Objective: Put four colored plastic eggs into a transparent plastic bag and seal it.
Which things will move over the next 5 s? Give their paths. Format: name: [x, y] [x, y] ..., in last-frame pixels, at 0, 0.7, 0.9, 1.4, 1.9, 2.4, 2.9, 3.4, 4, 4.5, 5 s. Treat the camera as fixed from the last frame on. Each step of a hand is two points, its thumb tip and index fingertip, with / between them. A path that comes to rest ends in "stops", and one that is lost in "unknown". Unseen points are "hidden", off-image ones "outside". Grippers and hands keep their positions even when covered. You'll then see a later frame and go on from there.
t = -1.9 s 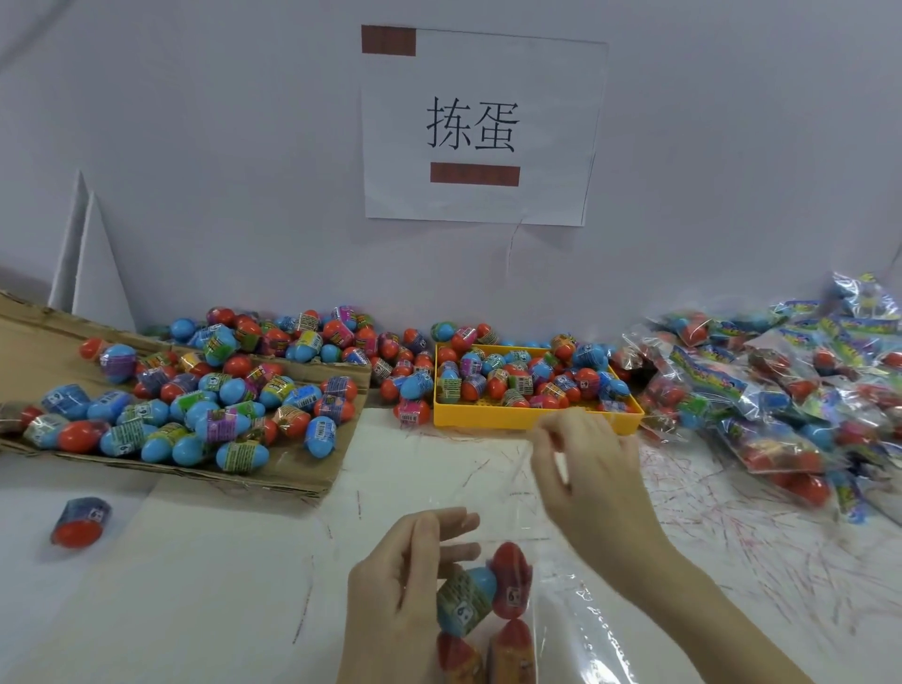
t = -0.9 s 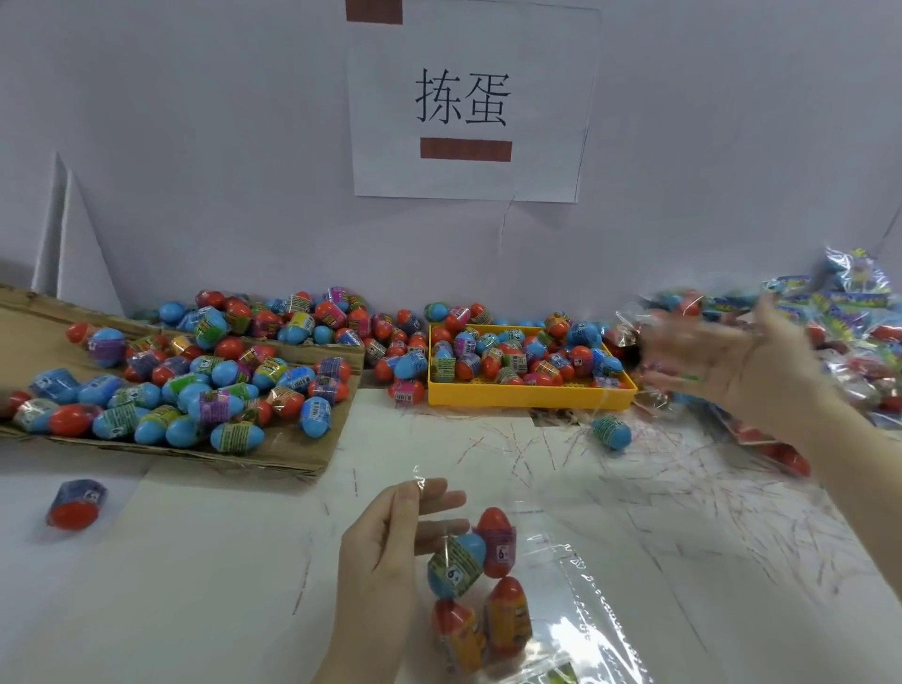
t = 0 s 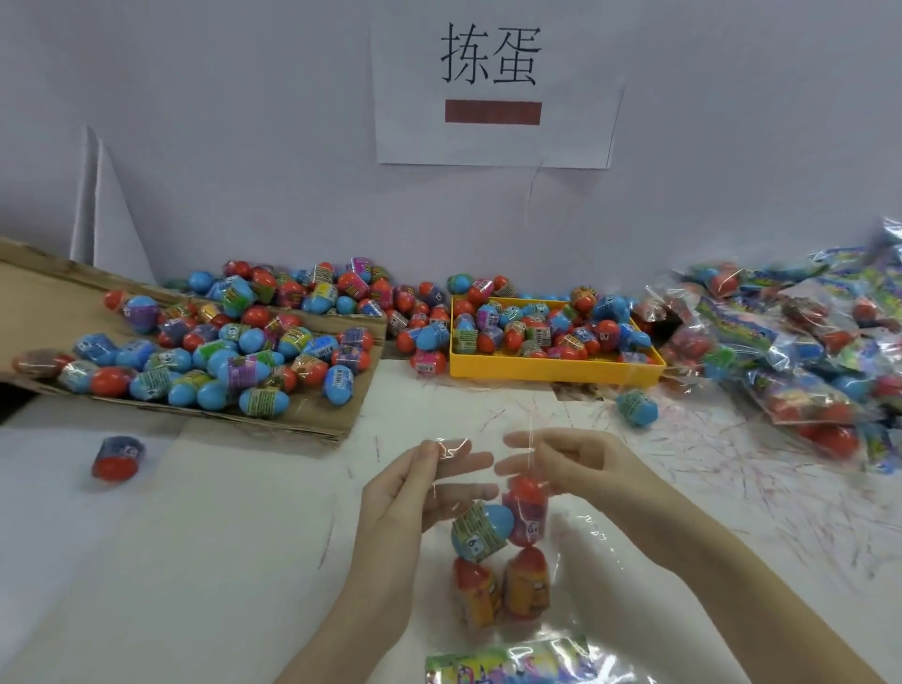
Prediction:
clear plastic bag with four eggs: [502, 557] [499, 557] [500, 558] [497, 556] [496, 571] [505, 585] [507, 594] [503, 586] [686, 270] [680, 317] [680, 317]
clear plastic bag with colorful header: hidden hidden hidden hidden hidden hidden hidden hidden [559, 596] [551, 612] [538, 587]
left hand: [430, 438]/[477, 447] [463, 483]/[465, 447] [458, 480]/[471, 467] [450, 503]/[448, 486] [431, 524]/[436, 513] [424, 520]/[444, 520] [463, 546]/[449, 522] [474, 538]/[459, 506] [530, 530]/[507, 518] [536, 542]/[525, 519] [541, 514]/[533, 505]
right hand: [530, 452]/[495, 445] [546, 488]/[526, 481] [540, 485]/[538, 483] [545, 486]/[536, 469] [549, 497]/[543, 502] [556, 501]/[550, 523] [572, 499]/[555, 496] [514, 568]/[488, 509] [727, 322]/[673, 323] [569, 520]/[557, 451] [591, 494]/[565, 470]

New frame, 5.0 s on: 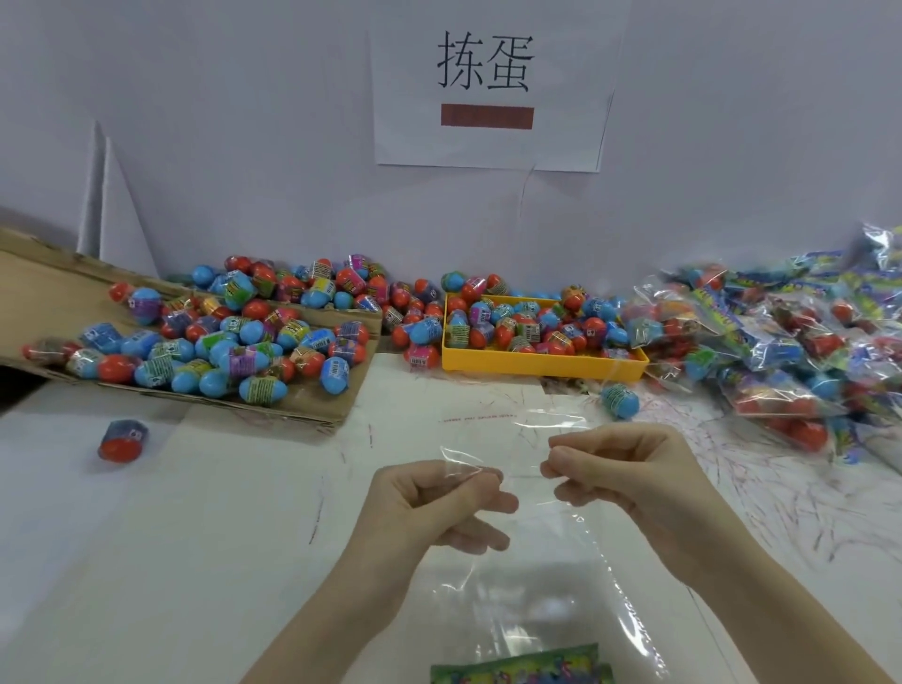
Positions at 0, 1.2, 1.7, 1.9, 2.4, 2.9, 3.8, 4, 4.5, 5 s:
clear plastic bag with colorful header: [510, 550] [471, 492] [446, 475] [453, 475] [466, 501] [469, 519] [498, 548] [504, 555] [485, 538] [471, 524]
red egg with pink wrapper: hidden hidden hidden hidden [488, 383] [476, 425] [474, 466] [470, 469] [484, 456] [454, 484]
left hand: [518, 489]/[511, 482] [441, 438]/[452, 433] [460, 451]/[460, 452] [464, 453]/[446, 447] [493, 466]/[470, 427] [494, 474]/[477, 424] [513, 478]/[507, 478] [521, 473]/[508, 480] [483, 451]/[502, 453] [492, 468]/[497, 444]
right hand: [562, 470]/[541, 449] [516, 297]/[518, 307] [532, 341]/[545, 332] [536, 333]/[545, 327] [477, 413]/[459, 358] [479, 431]/[439, 401] [487, 477]/[449, 441] [483, 492]/[449, 436] [454, 496]/[444, 437] [449, 533]/[427, 451]

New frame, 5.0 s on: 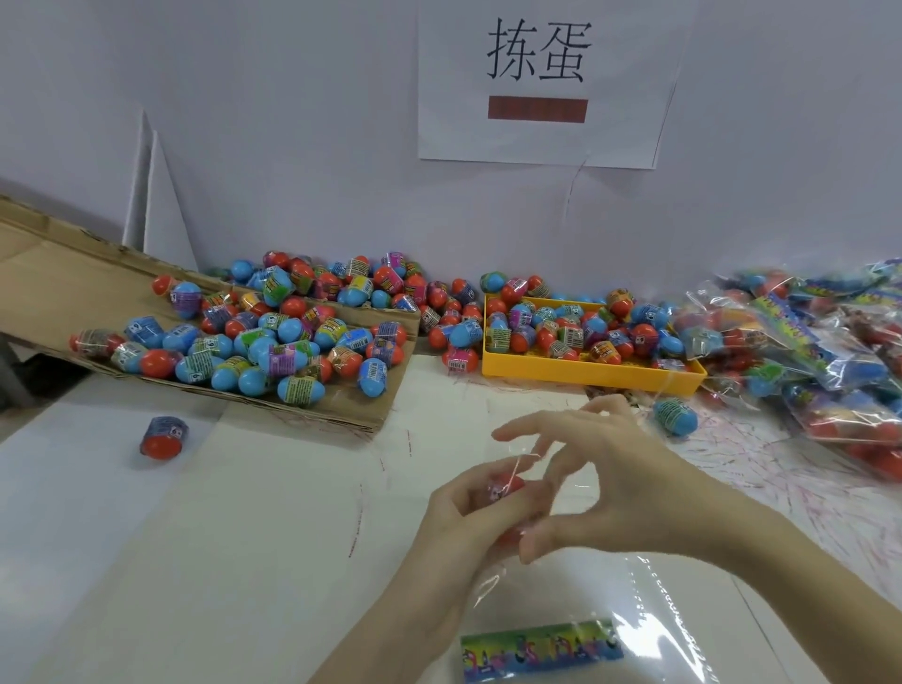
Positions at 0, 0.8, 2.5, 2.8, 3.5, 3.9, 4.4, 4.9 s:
red egg with pink wrapper: [507, 505] [503, 529] [511, 557] [509, 557] [509, 556] [509, 555] [508, 558] [507, 565]
red egg with green wrapper: hidden [572, 298] [558, 523] [555, 548] [554, 544] [553, 542] [553, 554] [549, 557]
red egg with blue wrapper: hidden hidden hidden hidden hidden [563, 367] [530, 446] [536, 483]
left hand: [554, 493]/[552, 462] [546, 501]/[545, 478] [554, 508]/[538, 461] [553, 507]/[536, 468] [556, 515]/[539, 463] [551, 507]/[532, 461] [559, 504]/[536, 462] [554, 495]/[532, 459]
right hand: [507, 562]/[483, 470] [562, 284]/[556, 283] [550, 436]/[518, 408] [522, 376]/[521, 407] [523, 331]/[523, 304] [554, 403]/[555, 344] [514, 456]/[476, 402] [519, 439]/[494, 446]

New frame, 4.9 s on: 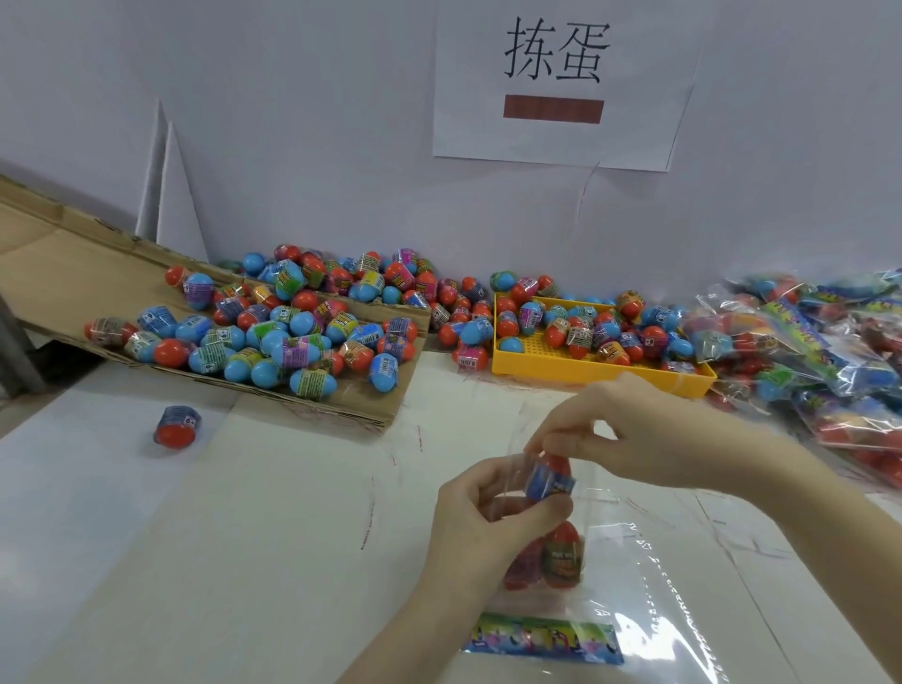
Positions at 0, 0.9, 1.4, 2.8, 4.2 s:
clear plastic bag with colorful header: [545, 543] [537, 541] [535, 536] [538, 548] [545, 572]
red egg with pink wrapper: [520, 561] [511, 556] [513, 552] [513, 560] [511, 586]
red egg with green wrapper: [562, 554] [553, 548] [553, 541] [558, 557] [563, 598]
red egg with blue wrapper: [550, 481] [510, 484] [510, 482] [507, 491] [535, 515]
blue egg with yellow wrapper: [512, 344] [512, 344] [526, 334] [628, 390] [588, 528]
left hand: [567, 493]/[546, 457] [564, 489]/[556, 475] [558, 493]/[555, 461] [552, 508]/[560, 481] [555, 526]/[575, 484]
right hand: [533, 437]/[507, 443] [530, 299]/[524, 308] [525, 329]/[510, 321] [607, 421]/[615, 364] [521, 436]/[514, 429]

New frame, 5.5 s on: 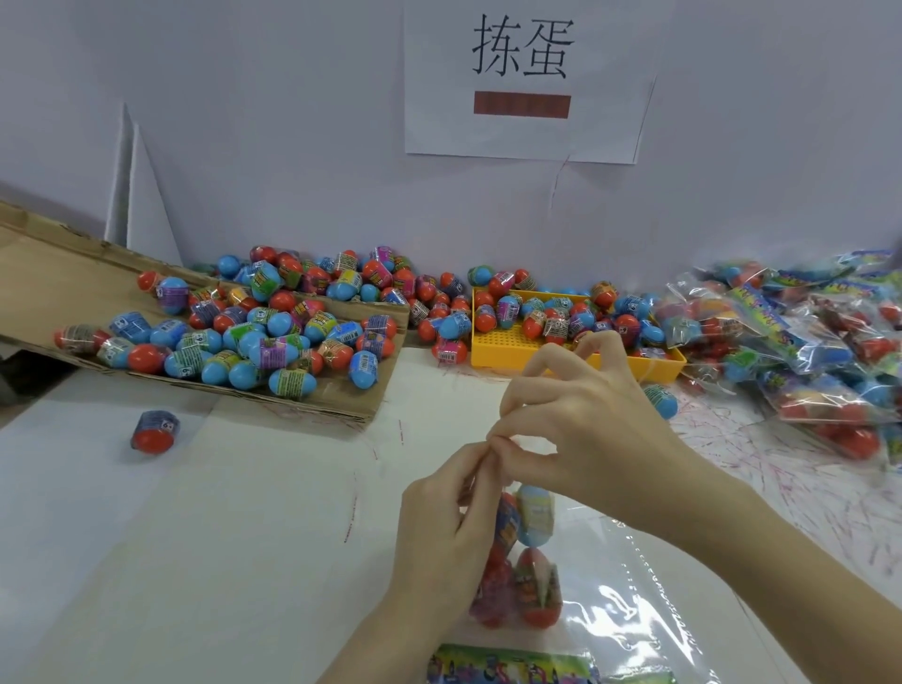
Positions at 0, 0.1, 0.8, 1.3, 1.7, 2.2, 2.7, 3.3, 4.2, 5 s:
clear plastic bag with colorful header: [516, 564] [516, 564] [520, 567] [518, 571] [523, 577] [520, 573] [524, 575] [524, 563] [520, 549] [526, 540]
red egg with pink wrapper: [490, 594] [492, 595] [494, 598] [494, 602] [497, 608] [496, 607] [498, 610] [497, 596] [499, 579] [503, 567]
red egg with green wrapper: [537, 587] [537, 589] [539, 595] [540, 599] [544, 610] [544, 609] [547, 609] [546, 598] [544, 568] [549, 564]
red egg with blue wrapper: [503, 523] [504, 524] [507, 528] [508, 531] [515, 538] [509, 537] [510, 537] [508, 524] [497, 515] [504, 502]
blue egg with yellow wrapper: [534, 513] [535, 515] [539, 518] [540, 521] [547, 533] [545, 529] [544, 531] [545, 521] [541, 499] [552, 500]
left hand: [498, 454]/[525, 469] [502, 456]/[529, 468] [491, 451]/[525, 452] [498, 437]/[531, 442] [503, 469]/[524, 449] [490, 448]/[520, 459] [506, 460]/[523, 467] [488, 448]/[518, 451] [444, 428]/[490, 436] [500, 464]/[500, 441]
right hand: [488, 442]/[498, 455] [490, 442]/[501, 452] [525, 384]/[520, 396] [494, 439]/[484, 433] [502, 441]/[513, 452] [506, 455]/[494, 444] [504, 444]/[519, 458] [548, 389]/[553, 395] [712, 323]/[736, 290] [581, 464]/[549, 453]

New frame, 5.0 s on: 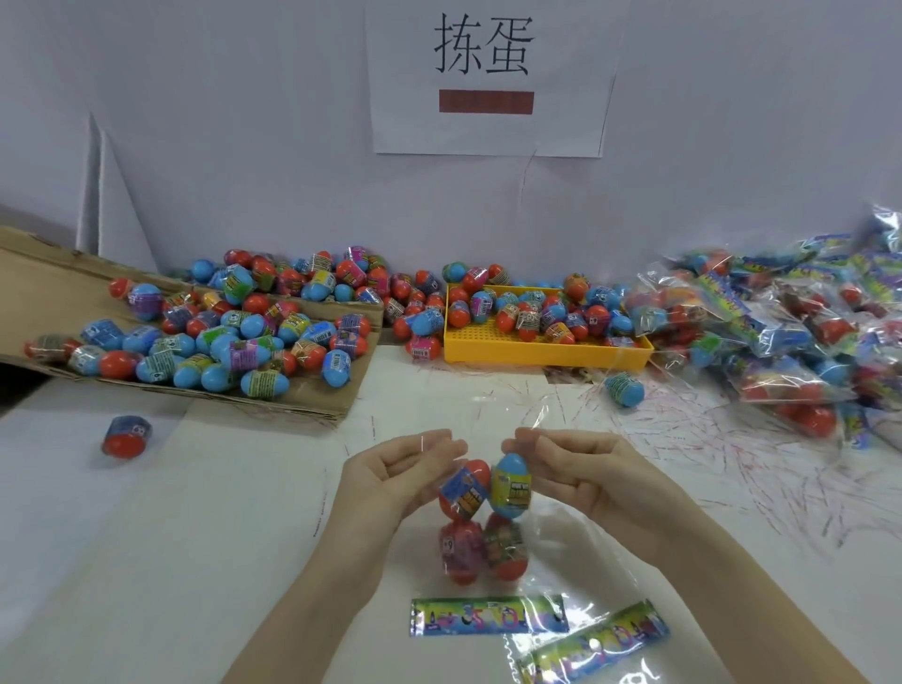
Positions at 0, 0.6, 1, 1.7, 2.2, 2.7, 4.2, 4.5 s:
clear plastic bag with colorful header: [485, 525] [489, 533] [484, 524] [493, 548] [485, 564] [485, 568] [700, 332] [700, 332]
red egg with pink wrapper: [462, 551] [465, 558] [460, 547] [470, 570] [460, 579] [455, 585] hidden hidden
red egg with green wrapper: [506, 547] [507, 552] [502, 545] [514, 565] [506, 572] [504, 584] hidden hidden
red egg with blue wrapper: [464, 489] [467, 494] [460, 483] [466, 501] [459, 508] [462, 513] hidden hidden
blue egg with yellow wrapper: [510, 485] [510, 489] [503, 482] [510, 497] [506, 505] [504, 515] hidden hidden
clear plastic bag with colorful header: [564, 599] [564, 599] [564, 599] [564, 599] [564, 599] [564, 599] [547, 473] [533, 497]
left hand: [454, 452]/[460, 431] [452, 455]/[470, 444] [438, 452]/[452, 450] [441, 496]/[452, 457] [419, 505]/[433, 492] [449, 524]/[439, 491] [497, 408]/[446, 368] [524, 462]/[535, 436]
right hand: [539, 450]/[510, 441] [528, 458]/[515, 453] [536, 462]/[529, 456] [543, 470]/[533, 461] [548, 485]/[529, 495] [544, 443]/[522, 430] [596, 450]/[568, 435] [566, 487]/[565, 470]

